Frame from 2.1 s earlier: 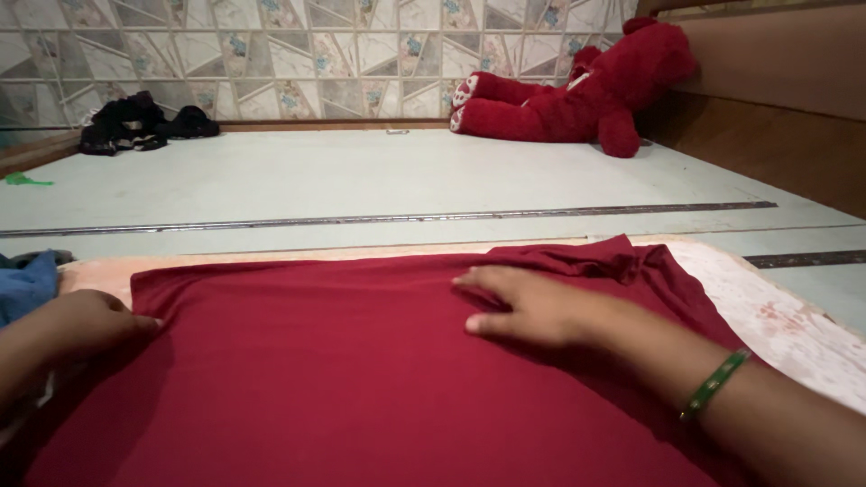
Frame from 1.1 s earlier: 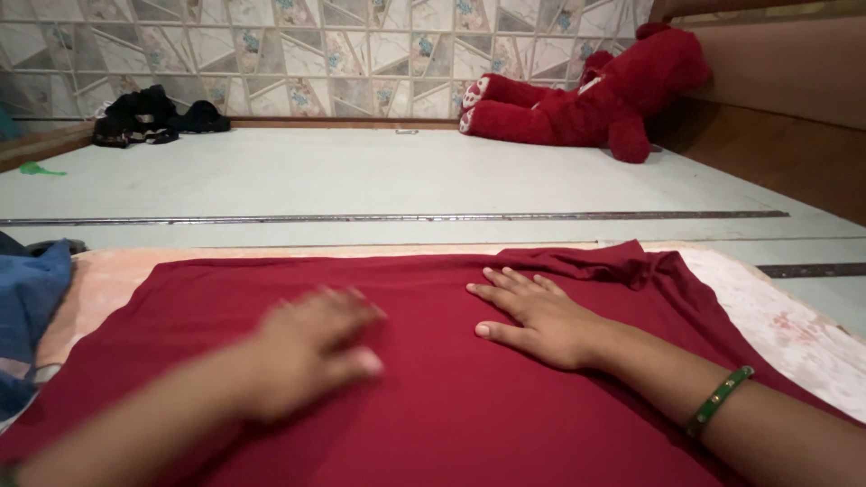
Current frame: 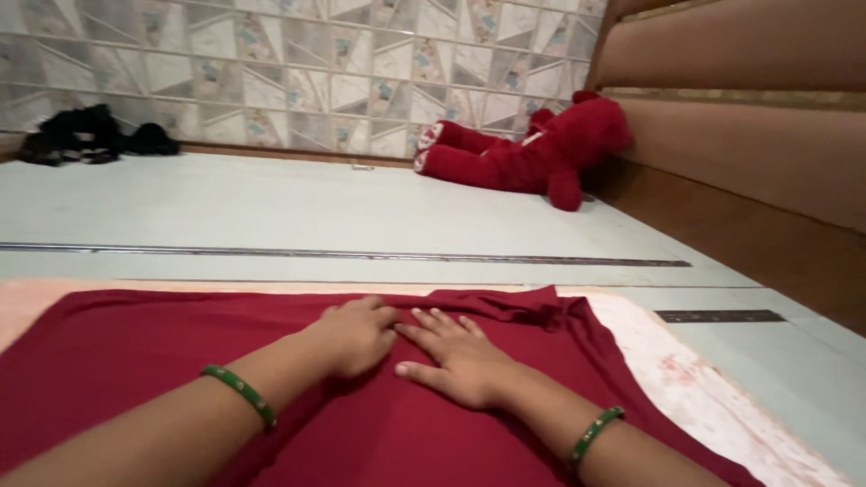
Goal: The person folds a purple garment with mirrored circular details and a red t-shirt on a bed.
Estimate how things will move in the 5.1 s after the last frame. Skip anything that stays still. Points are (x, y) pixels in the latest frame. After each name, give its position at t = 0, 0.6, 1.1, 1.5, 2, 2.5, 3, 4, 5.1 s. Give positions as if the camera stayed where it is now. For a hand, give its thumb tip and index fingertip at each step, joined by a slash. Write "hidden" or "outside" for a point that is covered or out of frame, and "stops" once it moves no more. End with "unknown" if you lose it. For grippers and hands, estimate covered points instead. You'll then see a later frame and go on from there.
red t-shirt: (359, 413) (313, 410) (322, 422) (312, 422) (300, 419) (322, 421) (319, 423) (338, 416) (370, 419)
right hand: (401, 370)/(403, 323) (457, 288)/(458, 283) (499, 259)/(498, 260) (469, 297)/(458, 258) (534, 317)/(534, 291) (612, 331)/(628, 342) (607, 327)/(623, 330) (523, 323)/(518, 287) (695, 447)/(714, 422)

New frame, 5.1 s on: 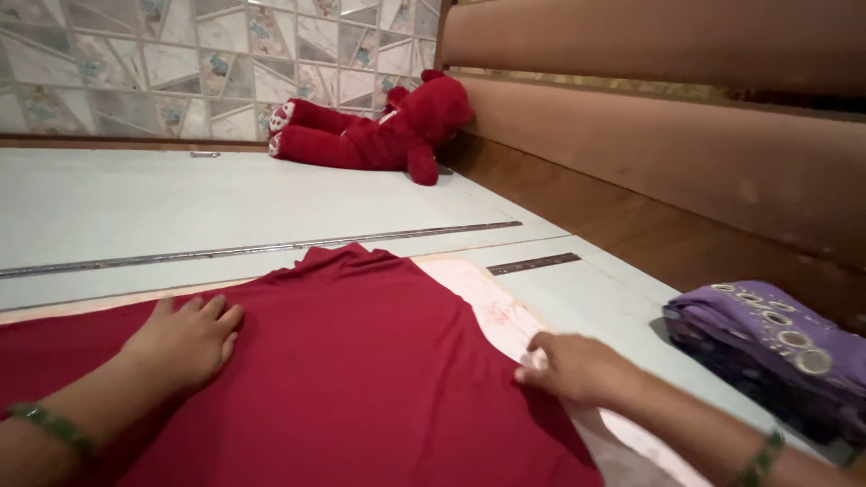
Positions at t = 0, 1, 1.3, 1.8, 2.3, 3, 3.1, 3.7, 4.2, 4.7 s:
red t-shirt: (223, 413) (259, 427) (238, 426) (252, 438) (240, 443) (246, 436) (256, 440) (244, 450) (238, 441) (221, 440)
left hand: (236, 337)/(239, 305) (556, 423)/(545, 370) outside outside outside outside outside outside outside (473, 475)/(432, 386)
right hand: (516, 374)/(533, 352) (546, 397)/(550, 411) (540, 393)/(552, 413) (540, 388)/(547, 384) (545, 400)/(537, 388) (569, 416)/(567, 410) (540, 457)/(532, 448) (534, 473)/(531, 431) (530, 449)/(519, 368) (471, 470)/(450, 372)

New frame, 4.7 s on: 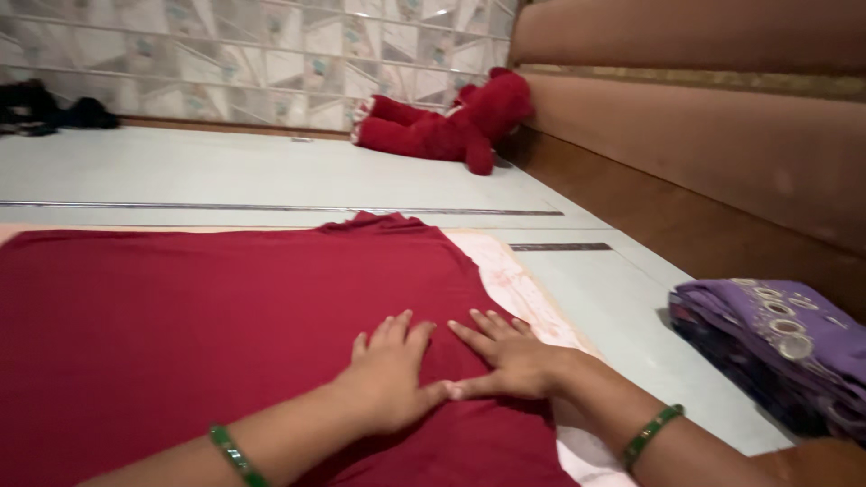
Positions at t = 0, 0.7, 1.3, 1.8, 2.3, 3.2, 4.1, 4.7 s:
red t-shirt: (271, 338) (227, 346) (186, 368) (204, 343) (254, 304) (257, 302) (243, 306) (243, 306)
left hand: (452, 389)/(431, 320) outside outside outside outside outside (188, 369)/(198, 320) (49, 330)/(45, 296)
right hand: (457, 394)/(456, 322) (458, 385)/(454, 319) (537, 477)/(534, 459) (505, 311)/(517, 319) (471, 265)/(471, 263) (474, 255)/(471, 256) (299, 360)/(296, 321) (295, 359)/(293, 322)

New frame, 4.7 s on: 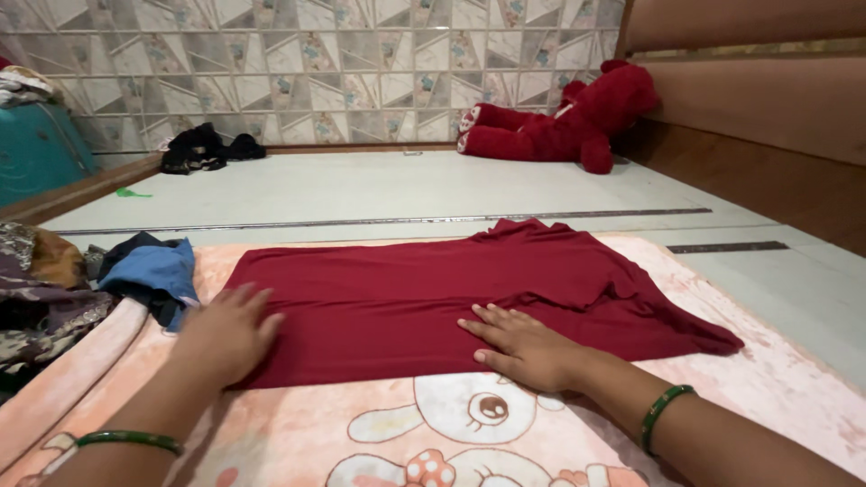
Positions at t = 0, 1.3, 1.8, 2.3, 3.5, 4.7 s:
red t-shirt: (440, 304) (437, 297) (429, 301) (416, 299) (401, 302) (418, 297)
left hand: (281, 322)/(272, 294) (411, 332)/(410, 298) (622, 404)/(609, 345) (604, 392)/(593, 342) (527, 341)/(518, 306) (525, 345)/(518, 308)
right hand: (477, 353)/(464, 319) (627, 299)/(656, 293) (653, 285)/(662, 289) (649, 298)/(671, 301) (626, 355)/(625, 312) (602, 235)/(604, 231)

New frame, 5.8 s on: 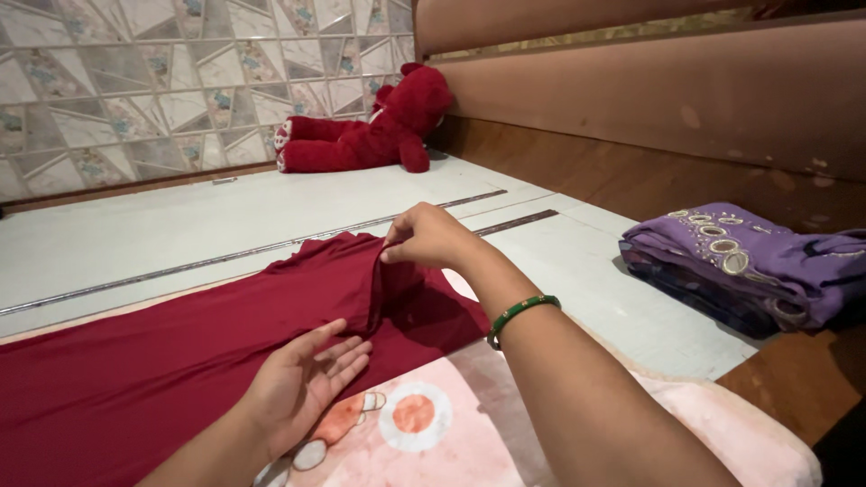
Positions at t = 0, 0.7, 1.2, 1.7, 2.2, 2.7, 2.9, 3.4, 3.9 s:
left hand: (326, 326)/(348, 324) (337, 338)/(336, 308) (364, 377)/(356, 343) (346, 377)/(350, 366) (348, 372)/(355, 362) (364, 385)/(319, 334) (362, 383)/(316, 332) (332, 359)/(298, 318) (161, 401)/(148, 346)
right hand: (387, 259)/(392, 250) (403, 258)/(405, 256) (405, 270)/(408, 269) (453, 316)/(442, 311) (447, 322)/(445, 315) (322, 345)/(319, 314) (367, 319)/(373, 288) (392, 306)/(398, 275) (400, 306)/(403, 275)

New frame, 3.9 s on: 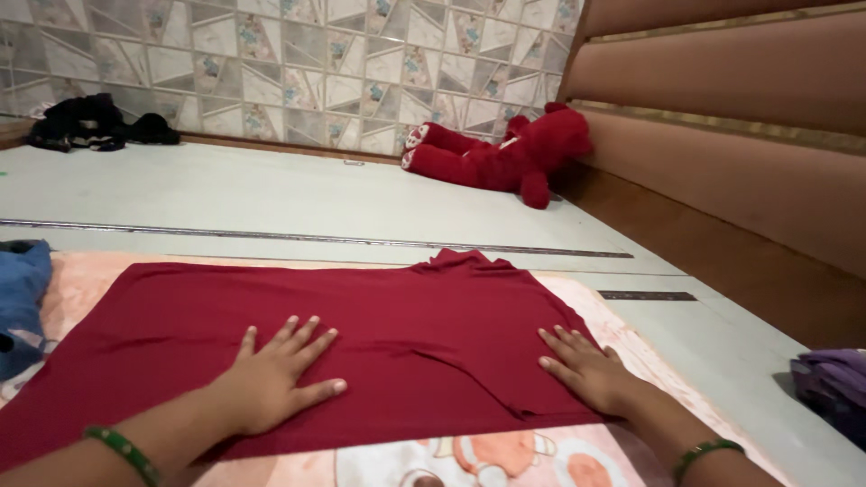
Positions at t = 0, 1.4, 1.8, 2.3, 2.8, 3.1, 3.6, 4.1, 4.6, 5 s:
red t-shirt: (338, 345) (311, 356) (331, 359) (357, 375) (361, 379) (358, 379) (344, 381) (344, 380) (345, 395) (366, 386)
left hand: (345, 388)/(332, 330) (352, 387)/(333, 336) (355, 385)/(333, 336) (224, 333)/(244, 301) (238, 340)/(254, 329) (209, 333)/(220, 317) (177, 306)/(166, 291) (69, 373)/(102, 352) (38, 380)/(66, 367) (24, 411)/(45, 413)
right hand: (545, 364)/(545, 332) (438, 290)/(437, 285) (444, 363)/(436, 353) (443, 374)/(432, 364) (449, 371)/(438, 361) (456, 352)/(440, 339) (463, 342)/(454, 327) (479, 379)/(473, 364) (481, 369)/(474, 355) (482, 432)/(471, 420)

